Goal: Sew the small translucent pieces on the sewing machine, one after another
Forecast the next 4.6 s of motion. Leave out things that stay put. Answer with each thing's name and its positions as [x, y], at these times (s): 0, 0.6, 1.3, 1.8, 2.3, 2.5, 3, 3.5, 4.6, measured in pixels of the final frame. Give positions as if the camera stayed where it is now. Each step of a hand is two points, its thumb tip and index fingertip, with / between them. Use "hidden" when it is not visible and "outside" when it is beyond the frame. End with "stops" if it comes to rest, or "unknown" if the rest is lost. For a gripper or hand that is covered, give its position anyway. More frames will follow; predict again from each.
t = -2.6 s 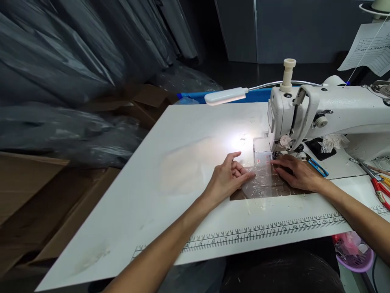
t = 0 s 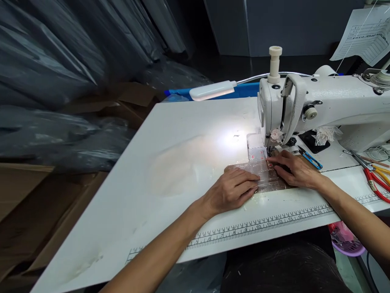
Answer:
small translucent piece: [261, 175] [262, 175] [263, 173] [261, 175] [264, 170] [265, 168] [265, 169] [265, 169] [267, 165]
left hand: [257, 185]/[258, 186] [258, 188]/[261, 189] [259, 188]/[260, 189] [261, 194]/[261, 185] [265, 166]/[266, 161] [265, 163]/[266, 157] [266, 166]/[268, 156] [265, 165]/[269, 156] [268, 168]/[269, 169]
right hand: [274, 167]/[264, 161] [277, 169]/[264, 168] [281, 167]/[269, 163] [277, 178]/[265, 178] [279, 176]/[267, 178] [278, 172]/[267, 172] stops

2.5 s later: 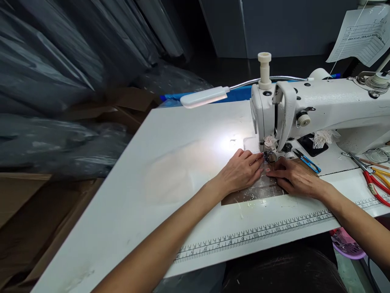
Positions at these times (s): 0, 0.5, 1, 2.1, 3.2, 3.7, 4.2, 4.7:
small translucent piece: [262, 173] [262, 175] [263, 174] [264, 170] [264, 166] [260, 162] [263, 165] [263, 165]
left hand: [262, 168]/[263, 161] [263, 171]/[266, 160] [262, 171]/[267, 161] [265, 174]/[266, 174] [263, 168]/[264, 161] [259, 171]/[262, 172] [264, 177]/[266, 179] [266, 177]/[266, 178]
right hand: [276, 177]/[264, 177] [277, 176]/[264, 176] [276, 176]/[265, 176] [276, 176]/[265, 176] [275, 173]/[264, 167] [283, 163]/[272, 164] [280, 162]/[276, 165] [279, 165]/[273, 166]

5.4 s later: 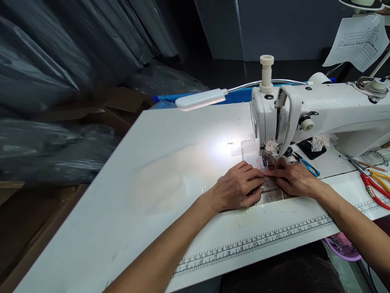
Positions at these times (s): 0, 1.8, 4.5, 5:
left hand: [262, 185]/[263, 184] [261, 180]/[261, 167] [235, 141]/[232, 131] [148, 168]/[154, 166]

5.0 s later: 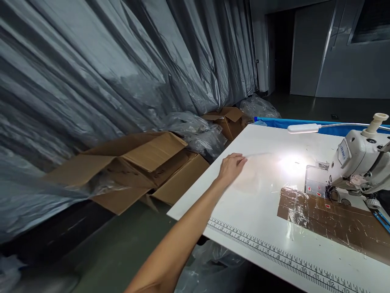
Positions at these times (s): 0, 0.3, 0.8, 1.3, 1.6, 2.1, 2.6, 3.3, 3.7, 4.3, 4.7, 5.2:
small translucent piece: [256, 164] [251, 168] [284, 215] [317, 210] [317, 207] [317, 204] [313, 201] [327, 212] [315, 208] [313, 208] [312, 208] [318, 212]
left hand: [245, 159]/[246, 160] [243, 157]/[245, 158] [284, 210]/[295, 216] [319, 201]/[311, 195] [316, 187]/[306, 188] [307, 181]/[296, 183] [302, 183]/[304, 178] [319, 230]/[323, 204] [317, 208]/[307, 187] [311, 199]/[304, 184] [309, 201]/[311, 192] [322, 229]/[319, 233]

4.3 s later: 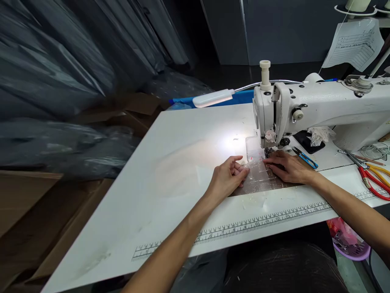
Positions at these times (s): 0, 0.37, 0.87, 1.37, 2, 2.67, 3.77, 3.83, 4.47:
left hand: [251, 169]/[244, 158] [249, 171]/[250, 162] [261, 190]/[261, 194] [265, 191]/[269, 187] [262, 187]/[264, 187] [258, 178]/[259, 180] [266, 191]/[265, 194] [266, 191]/[264, 194] [261, 176]/[261, 175]
right hand: [270, 167]/[261, 162] [269, 173]/[261, 169] [270, 171]/[260, 167] [274, 173]/[263, 171] [276, 171]/[264, 169] [275, 172]/[266, 172] [276, 172]/[264, 172] [277, 172]/[265, 171] [277, 180]/[265, 184]

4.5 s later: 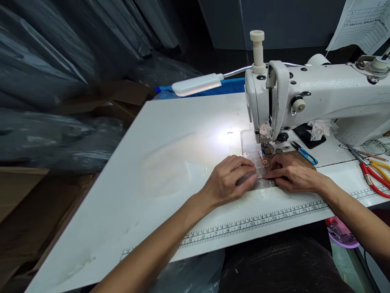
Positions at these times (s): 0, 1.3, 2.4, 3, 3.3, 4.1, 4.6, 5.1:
small translucent piece: [258, 173] [259, 167] [260, 169] [260, 166] [260, 165] [256, 151] [257, 154] [260, 161]
left hand: [256, 175]/[256, 173] [259, 165]/[262, 152] [260, 166]/[262, 153] [260, 169]/[264, 165] [260, 170]/[262, 163] [257, 152]/[257, 149] [252, 155]/[258, 153] [260, 173]/[265, 172]
right hand: [275, 177]/[261, 181] [272, 169]/[261, 167] [273, 170]/[260, 168] [273, 169]/[262, 168] [272, 168]/[261, 165] [272, 165]/[261, 160] [274, 162]/[262, 158] [274, 162]/[264, 161]

